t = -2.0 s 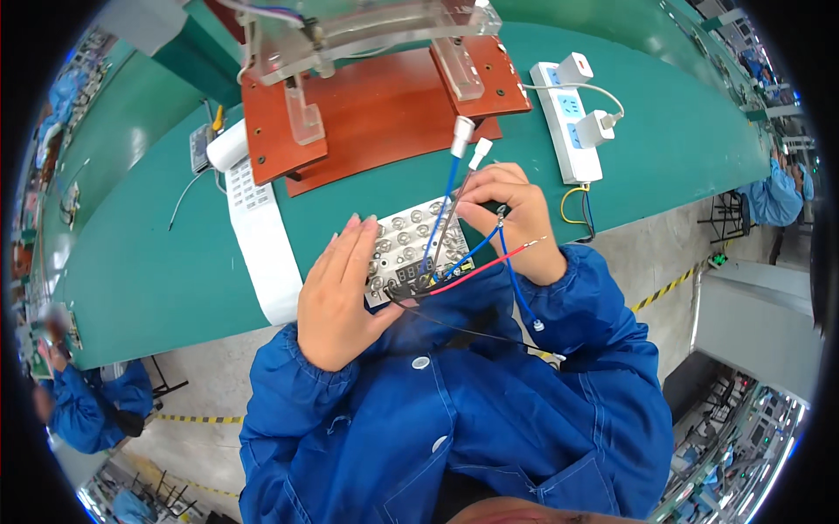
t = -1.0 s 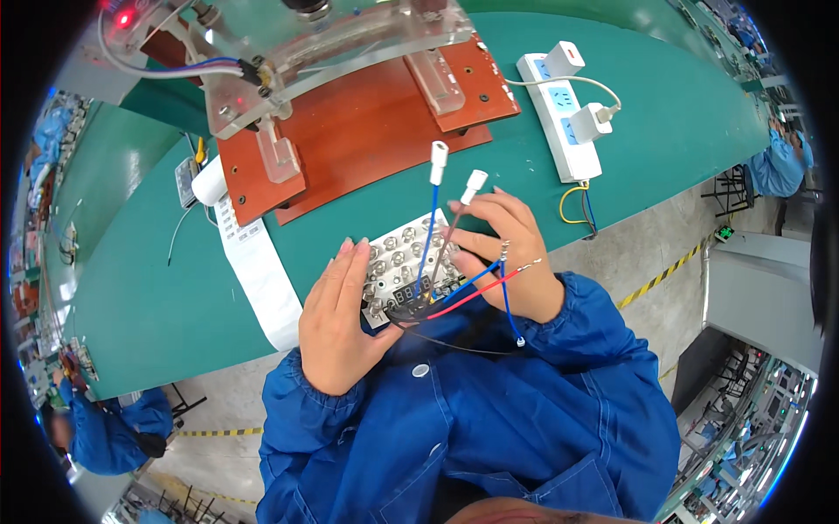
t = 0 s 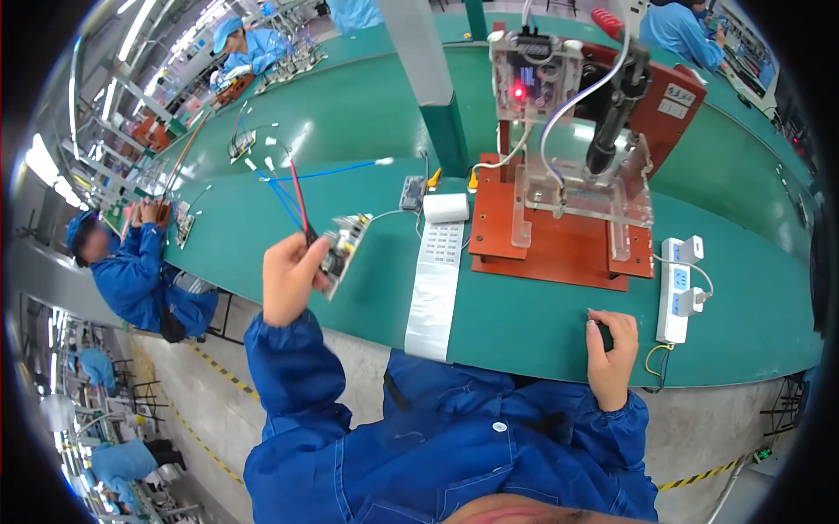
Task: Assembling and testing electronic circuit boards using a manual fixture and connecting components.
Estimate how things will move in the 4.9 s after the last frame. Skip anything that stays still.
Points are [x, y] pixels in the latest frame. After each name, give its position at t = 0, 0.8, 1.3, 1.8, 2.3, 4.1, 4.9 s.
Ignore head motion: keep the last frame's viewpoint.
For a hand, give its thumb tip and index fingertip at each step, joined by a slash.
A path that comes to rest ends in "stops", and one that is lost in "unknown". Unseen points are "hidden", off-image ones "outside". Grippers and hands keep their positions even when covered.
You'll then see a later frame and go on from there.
circuit board with wires: [341, 253] [379, 73] stops
left hand: [327, 239]/[322, 255] [397, 196]/[399, 174] [405, 220]/[414, 176] stops
right hand: [595, 327]/[596, 315] [471, 422]/[466, 418] [448, 415]/[454, 408] [457, 424]/[457, 414] [447, 425]/[452, 414] stops

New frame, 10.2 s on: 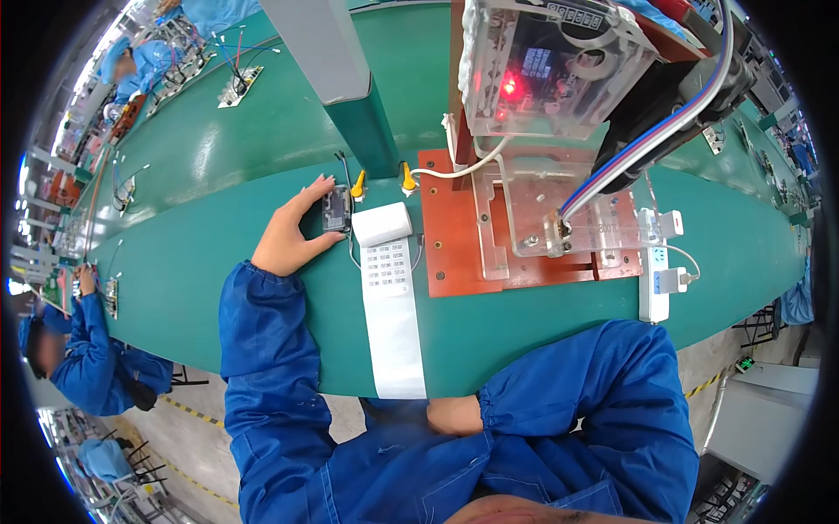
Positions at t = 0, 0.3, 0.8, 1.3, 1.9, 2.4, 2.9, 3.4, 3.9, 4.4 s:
circuit board with wires: [714, 139] [714, 139] [714, 139] [714, 139] [714, 139] [714, 139] [714, 139] [714, 139] [714, 139] [699, 128]
right hand: [452, 443]/[451, 426] [453, 442]/[452, 424] [449, 441]/[450, 423] [448, 440]/[448, 420] [447, 434]/[442, 413] [450, 436]/[446, 418] [448, 436]/[444, 422] [471, 465]/[463, 458] [687, 158]/[692, 149] [675, 131]/[691, 123]

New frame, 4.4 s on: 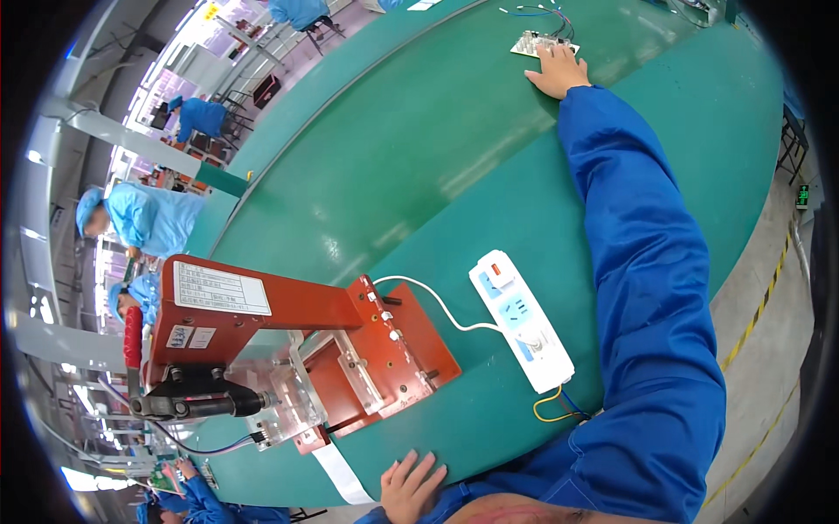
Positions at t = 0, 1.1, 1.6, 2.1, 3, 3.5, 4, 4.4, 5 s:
circuit board with wires: [540, 45] [454, 165] outside outside [320, 396] [324, 399] [326, 401] [324, 391] [315, 388]
left hand: [435, 486]/[440, 470] [443, 487]/[436, 471] outside outside/[320, 510] [197, 461]/[185, 437] unknown
right hand: [530, 72]/[539, 43] [533, 145]/[518, 127] [405, 479]/[403, 468] [406, 519]/[355, 482] [321, 391]/[329, 401] [325, 396]/[352, 402] [331, 386]/[355, 397] [362, 393]/[371, 379] [357, 481]/[343, 467]

